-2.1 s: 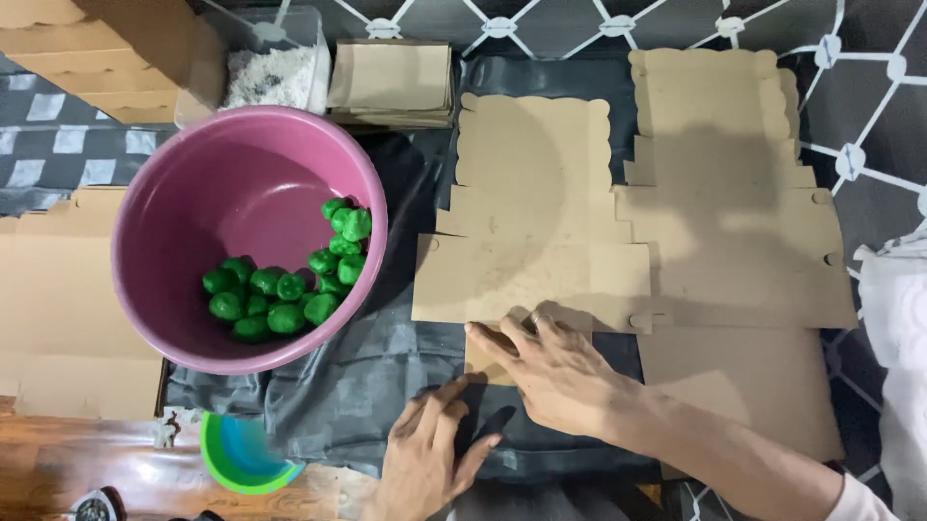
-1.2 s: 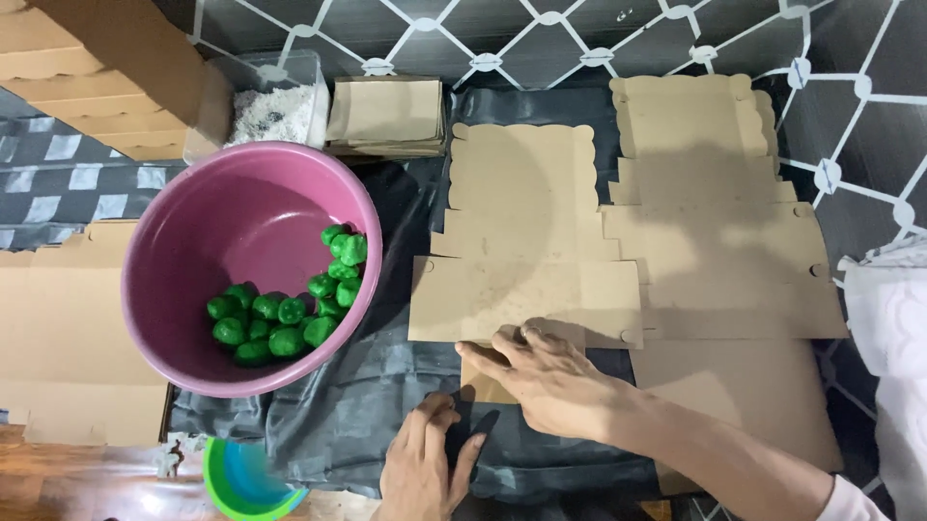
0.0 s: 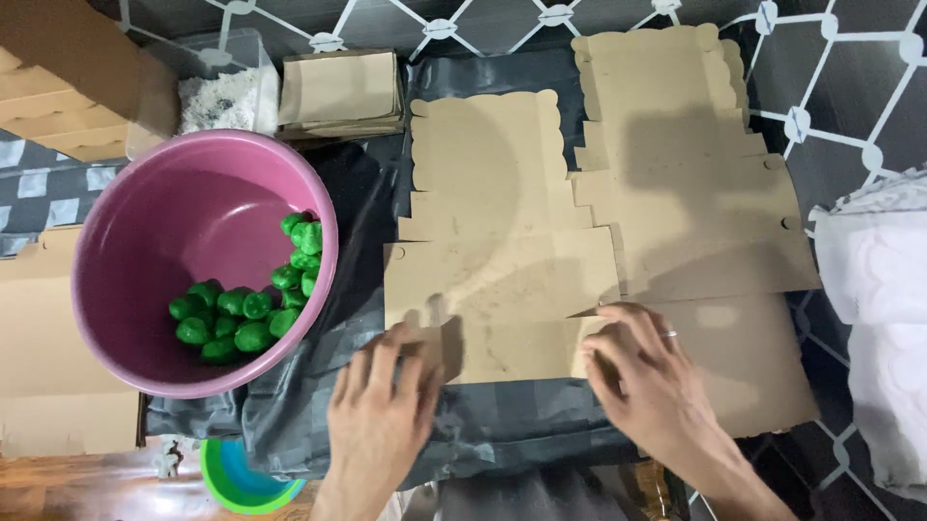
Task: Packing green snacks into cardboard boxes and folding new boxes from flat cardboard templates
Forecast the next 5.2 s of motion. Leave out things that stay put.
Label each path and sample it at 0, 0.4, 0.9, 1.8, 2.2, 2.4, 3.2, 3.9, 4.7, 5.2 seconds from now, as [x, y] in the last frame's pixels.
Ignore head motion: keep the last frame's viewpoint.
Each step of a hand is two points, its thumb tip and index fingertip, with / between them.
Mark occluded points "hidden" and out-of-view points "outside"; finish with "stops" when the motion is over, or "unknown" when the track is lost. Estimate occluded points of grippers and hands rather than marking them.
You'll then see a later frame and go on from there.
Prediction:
brown cardboard box template: [497, 246] [495, 246] [482, 245] [483, 238] [483, 243] [483, 242] [483, 242] [479, 241] [479, 248] [486, 242]
left hand: [430, 367]/[420, 348] [514, 363]/[490, 346] [563, 398]/[539, 337] [566, 397]/[531, 328] [566, 398]/[531, 333] [565, 398]/[531, 334] [565, 394]/[534, 331] [563, 388]/[529, 331] [435, 334]/[378, 300] [409, 350]/[416, 297]
right hand: [587, 367]/[591, 346] [609, 319]/[616, 288] [559, 320]/[546, 272] [544, 303]/[535, 277] [539, 297]/[530, 258] [540, 293]/[526, 259] [541, 317]/[537, 274] [529, 321]/[538, 285] [528, 377]/[517, 328] [572, 356]/[580, 325]

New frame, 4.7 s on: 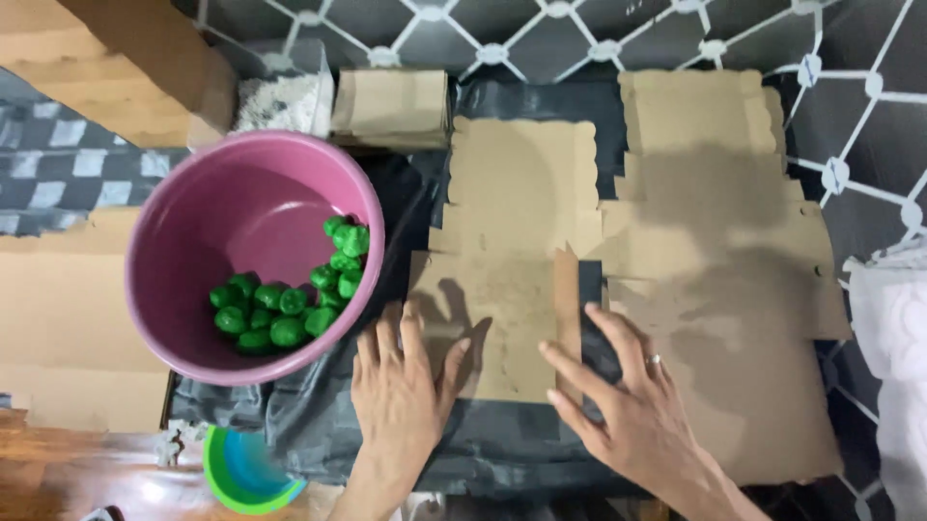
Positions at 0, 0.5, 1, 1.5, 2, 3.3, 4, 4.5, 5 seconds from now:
left hand: [467, 344]/[414, 304] [435, 357]/[450, 305] [474, 360]/[492, 338] [467, 363]/[489, 336] [471, 367]/[487, 340] [443, 378]/[465, 344] [444, 382]/[466, 350] [463, 369]/[470, 344] [494, 356]/[453, 319]
right hand: [555, 395]/[548, 345] [601, 379]/[610, 348] [584, 349]/[511, 310] [539, 285]/[484, 287] [550, 286]/[488, 264] [523, 314]/[470, 299] [544, 342]/[482, 336] [555, 342]/[488, 326] [552, 333]/[491, 306]

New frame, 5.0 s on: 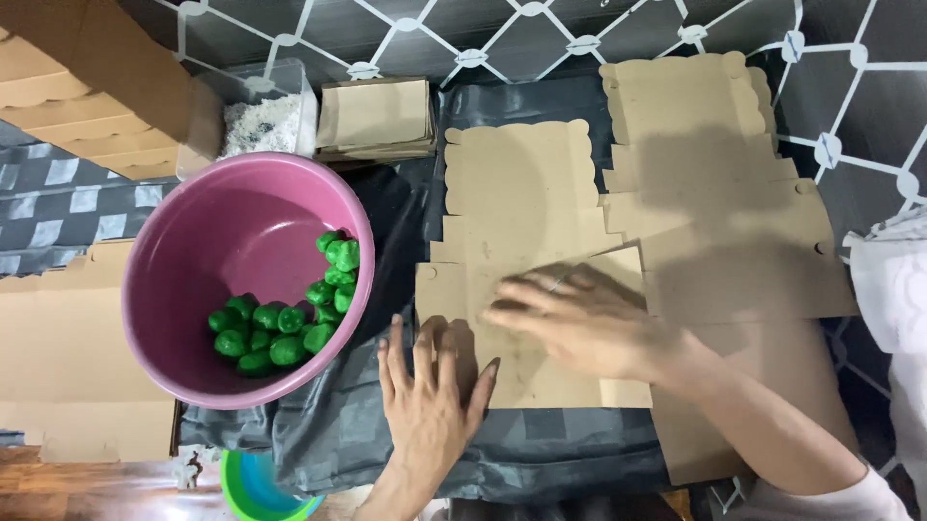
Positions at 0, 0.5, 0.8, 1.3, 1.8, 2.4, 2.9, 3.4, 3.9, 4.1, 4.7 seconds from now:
left hand: [495, 363]/[451, 328] [480, 313]/[441, 272] [481, 267]/[430, 229] [475, 276]/[448, 229] [465, 276]/[464, 229] [464, 294]/[482, 250] [467, 286]/[480, 253] [476, 294]/[479, 265] [473, 273]/[479, 272] [471, 268]/[477, 273] [472, 278]/[476, 267]
right hand: [552, 335]/[489, 312] [626, 249]/[624, 235] [610, 252]/[609, 229] [605, 251]/[607, 217] [609, 246]/[606, 220] [590, 262]/[584, 223] [570, 265]/[565, 231] [569, 266]/[564, 232] [571, 265]/[572, 259] [576, 272]/[574, 244] [568, 286]/[567, 259]

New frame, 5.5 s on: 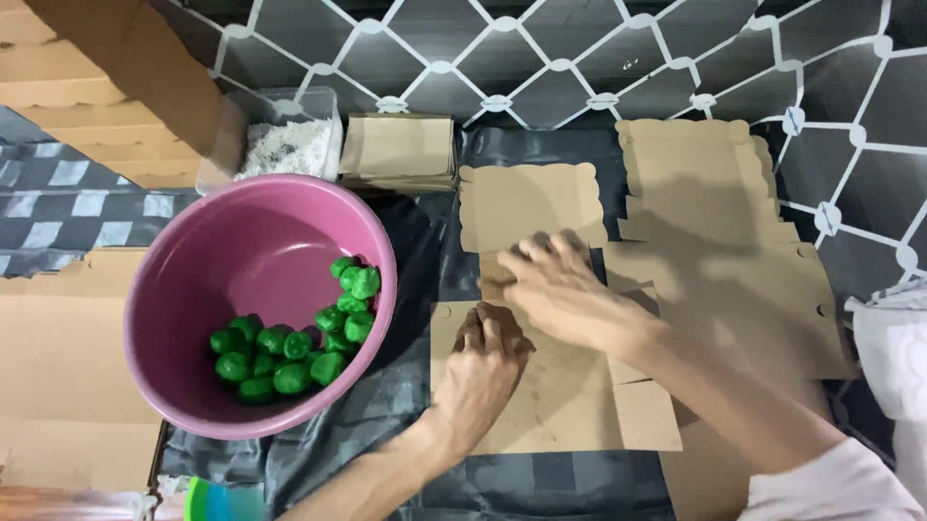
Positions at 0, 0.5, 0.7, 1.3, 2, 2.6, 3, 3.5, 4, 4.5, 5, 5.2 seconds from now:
brown cardboard box template: [539, 304] [535, 303] [539, 301] [539, 305] [535, 303] [537, 296] [543, 325] [547, 335] [542, 371] [530, 387] [538, 385] [539, 384]
left hand: [517, 342]/[498, 313] [510, 341]/[499, 323] [525, 340]/[497, 323] [523, 349]/[499, 334] [528, 350]/[477, 291] [527, 359]/[501, 321] [555, 376]/[545, 325] [643, 441]/[635, 351] [609, 458]/[597, 412] [576, 399]/[556, 349] [550, 400]/[523, 344] [548, 398]/[521, 351]
right hand: [543, 294]/[517, 306] [546, 300]/[505, 305] [633, 282]/[571, 247] [575, 307]/[566, 270] [563, 197]/[559, 152] [568, 164]/[567, 155] [590, 255]/[584, 244] [583, 267]/[564, 255] [604, 424]/[568, 401] [592, 466]/[568, 455] [540, 335]/[485, 317] [508, 336]/[480, 316]

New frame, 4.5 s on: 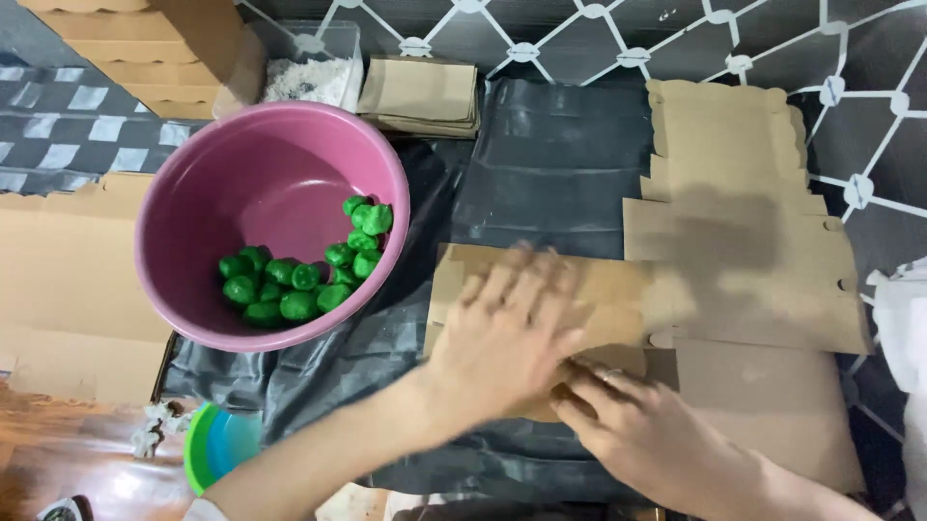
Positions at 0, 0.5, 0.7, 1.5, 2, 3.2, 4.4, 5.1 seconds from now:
brown cardboard box template: [539, 327] [545, 333] [546, 333] [549, 335] [548, 334] [549, 323] [555, 261] [550, 292]
left hand: [587, 334]/[570, 283] [556, 348]/[533, 290] [554, 346]/[530, 298] [556, 349]/[534, 301] [559, 344]/[536, 288] [446, 271]/[494, 248] [523, 321]/[521, 269] [476, 274]/[473, 220]
right hand: [594, 412]/[571, 400] [551, 285]/[496, 263] [518, 284]/[491, 263] [537, 282]/[483, 249] [657, 314]/[606, 277] [651, 338]/[612, 311] [602, 197]/[612, 174] [624, 235]/[589, 219]

